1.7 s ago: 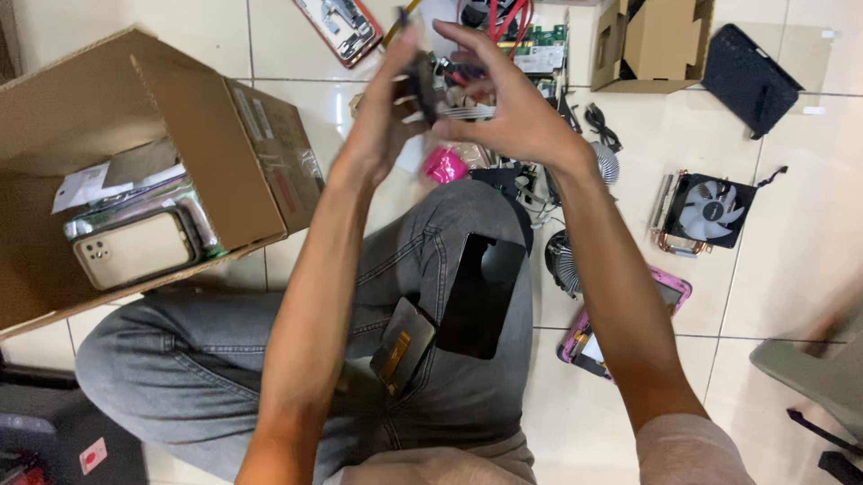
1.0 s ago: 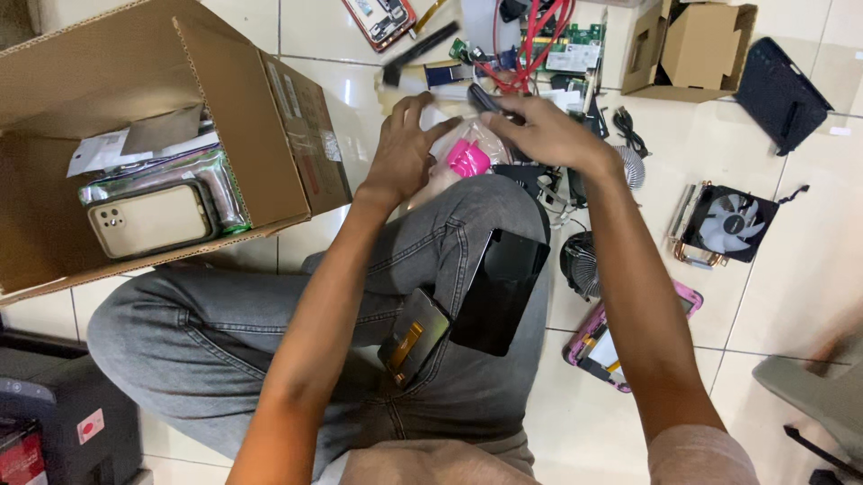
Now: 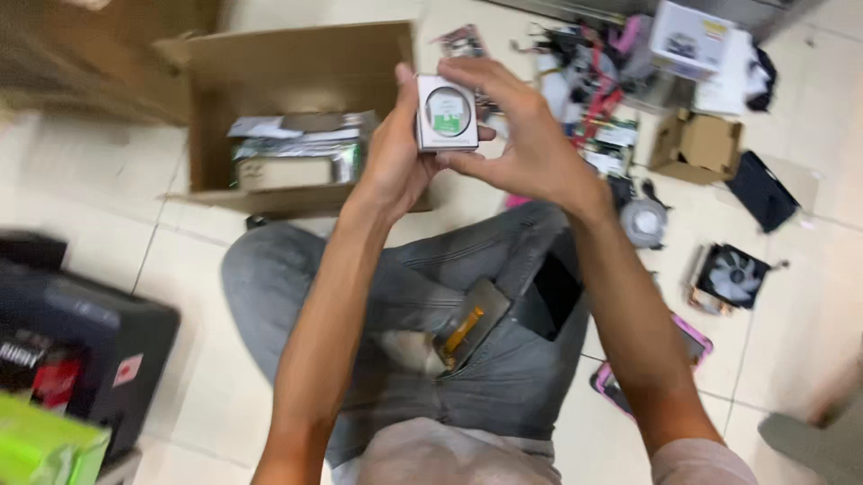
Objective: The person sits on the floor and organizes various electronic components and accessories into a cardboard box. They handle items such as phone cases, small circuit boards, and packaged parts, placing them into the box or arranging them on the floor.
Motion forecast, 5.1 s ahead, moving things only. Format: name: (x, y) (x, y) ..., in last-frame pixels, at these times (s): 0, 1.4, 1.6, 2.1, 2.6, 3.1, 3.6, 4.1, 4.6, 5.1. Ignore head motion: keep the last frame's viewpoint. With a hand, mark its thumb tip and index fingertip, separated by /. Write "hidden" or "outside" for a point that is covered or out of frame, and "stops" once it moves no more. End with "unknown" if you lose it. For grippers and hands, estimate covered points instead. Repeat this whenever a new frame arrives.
dark blue rectangular drive case: hidden (572, 169) (572, 169) (572, 169) (572, 169) (572, 169) (572, 169) (555, 161) (553, 170) (573, 176)
small white box with round picture: (446, 112) (349, 127) (342, 139) (310, 124) (317, 119) (329, 111) stops
yellowish translucent phone case: (489, 125) (489, 125) (489, 125) (489, 125) (489, 125) (489, 125) (489, 125) (489, 125) (489, 125) (477, 106)
left hand: (407, 73)/(470, 90) (296, 126)/(305, 132) (291, 115)/(309, 119) (295, 132)/(306, 126) (311, 136)/(314, 127) (335, 98)/(332, 72) (595, 152)/(598, 130) (524, 147)/(526, 142) (505, 132)/(479, 90) (460, 137)/(468, 107)
right hand: (439, 157)/(439, 74) (348, 147)/(353, 125) (344, 156)/(344, 137) (314, 140)/(322, 140) (327, 131)/(322, 114) (349, 115)/(333, 79) (694, 128)/(713, 101) (554, 183)/(570, 136) (554, 181)/(562, 145) (525, 138)/(539, 102)

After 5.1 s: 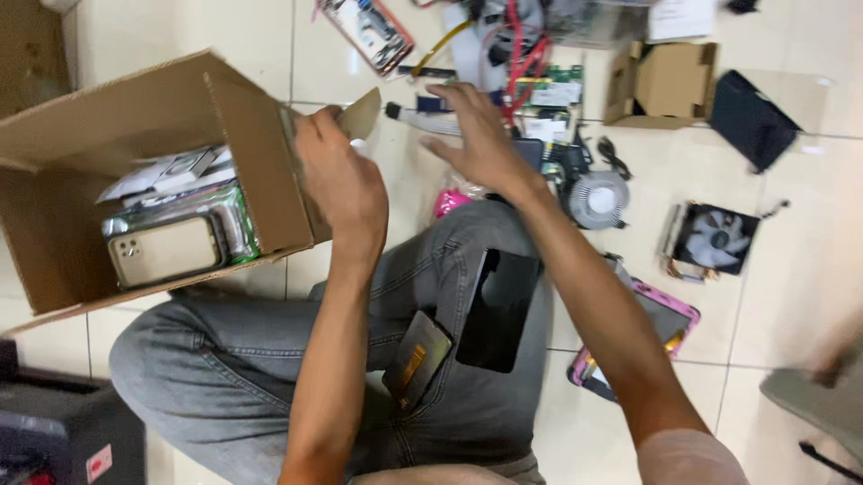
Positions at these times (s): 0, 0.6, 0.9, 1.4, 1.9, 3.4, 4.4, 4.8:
yellowish translucent phone case: (356, 117) (719, 180) (774, 165) (732, 154) stops
small green circuit board with gold flex cable: (444, 42) (444, 42) (444, 42) (444, 42) (436, 26) hidden (330, 61) (330, 61)
translucent white plastic sheet: (469, 54) (469, 54) (469, 54) (469, 54) (465, 51) hidden (392, 112) (456, 150)
red cable bundle: (522, 65) (522, 65) (522, 65) (522, 65) (516, 32) (520, 62) stops
left hand: (342, 166)/(339, 128) (699, 204)/(685, 143) (680, 201)/(674, 162) (497, 75)/(465, 34) (456, 39)/(438, 55) (166, 264)/(124, 222) (392, 154)/(366, 120) (354, 92)/(309, 63)
right hand: (422, 146)/(430, 95) (715, 210)/(764, 178) (681, 145)/(747, 101) (515, 122)/(524, 92) (496, 82)/(510, 48) (99, 193)/(113, 180) (388, 137)/(387, 103) (366, 68)/(368, 21)

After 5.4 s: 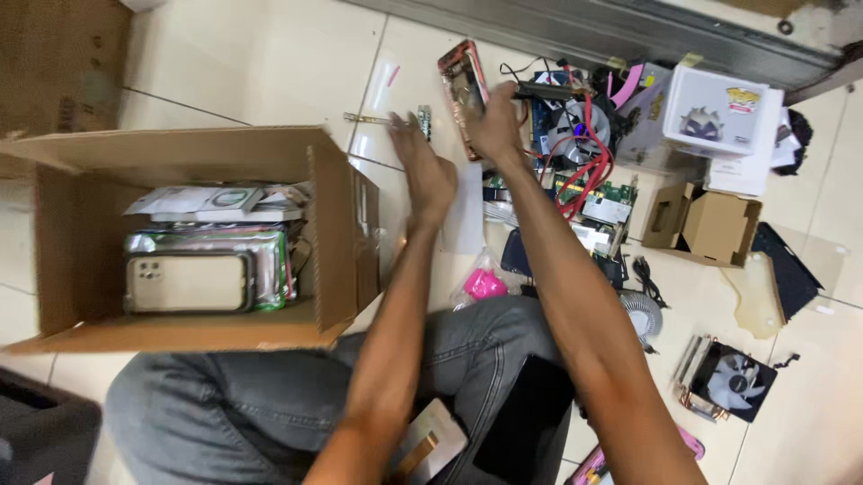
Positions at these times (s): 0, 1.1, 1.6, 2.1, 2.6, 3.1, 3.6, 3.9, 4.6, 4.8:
red opened phone housing: (465, 94) (285, 245) (427, 243) (469, 222) (439, 207) (476, 138) (485, 98) (466, 101) (451, 108) (451, 108)
small silver metal plate: hidden (290, 303) (447, 304) (526, 186) (450, 105) (442, 118) (433, 133) stops
left hand: (428, 163)/(407, 104) (280, 303)/(260, 255) (410, 288)/(402, 249) (463, 241)/(453, 215) (429, 225)/(423, 203) (467, 161)/(455, 136) (427, 175)/(413, 154) (422, 177)/(423, 159) (488, 160)/(480, 128) (563, 140)/(549, 128)
right hand: (463, 87)/(500, 77) (275, 323)/(298, 246) (446, 306)/(476, 289) (519, 197)/(534, 182) (434, 112)/(453, 102) (480, 155)/(471, 154) (498, 103)/(510, 76) (471, 98)/(486, 87) (541, 148)/(591, 101) (573, 150)/(606, 124)

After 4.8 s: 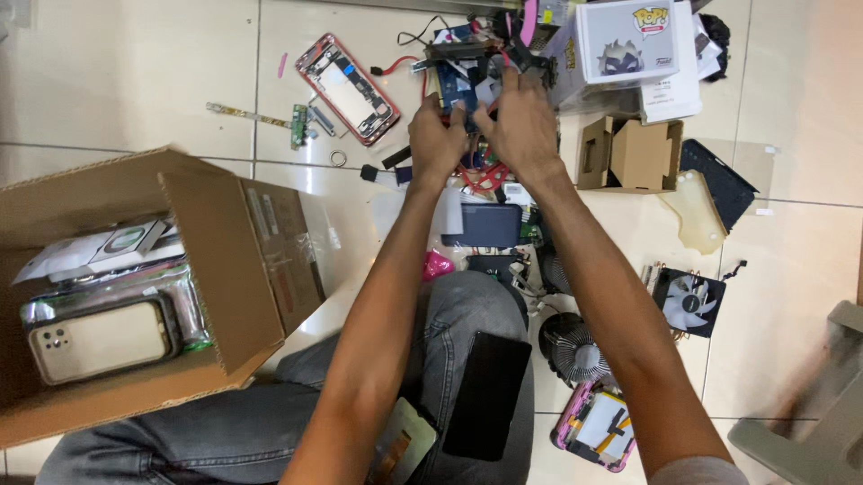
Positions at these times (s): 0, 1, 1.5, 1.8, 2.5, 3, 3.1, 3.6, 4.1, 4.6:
copper heat pipe with silver fins: hidden hidden hidden hidden hidden hidden (556, 132) (737, 144) (717, 107) (483, 164)
blue circuit board: (454, 81) (462, 102) (466, 103) (466, 84) (461, 93) (472, 107) (485, 90) (458, 79) stops
black cooling fan with pale blades: (494, 88) (504, 102) (500, 105) (516, 109) (534, 111) (533, 145) (531, 145) (522, 145) (496, 170) (489, 155)
left hand: (464, 100)/(450, 90) (440, 111)/(451, 56) (453, 93)/(434, 48) (527, 75)/(474, 61) (486, 18)/(490, 49) (528, 49)/(529, 95) (556, 62)/(545, 114) (602, 197)/(550, 167) (499, 247)/(496, 145) (419, 204)/(387, 175)
right hand: (480, 108)/(507, 73) (506, 141)/(521, 117) (501, 160)/(525, 124) (519, 128)/(527, 127) (552, 131)/(580, 118) (608, 142)/(605, 127) (573, 147)/(554, 137) (754, 134)/(700, 121) (707, 117)/(652, 82) (504, 165)/(471, 163)

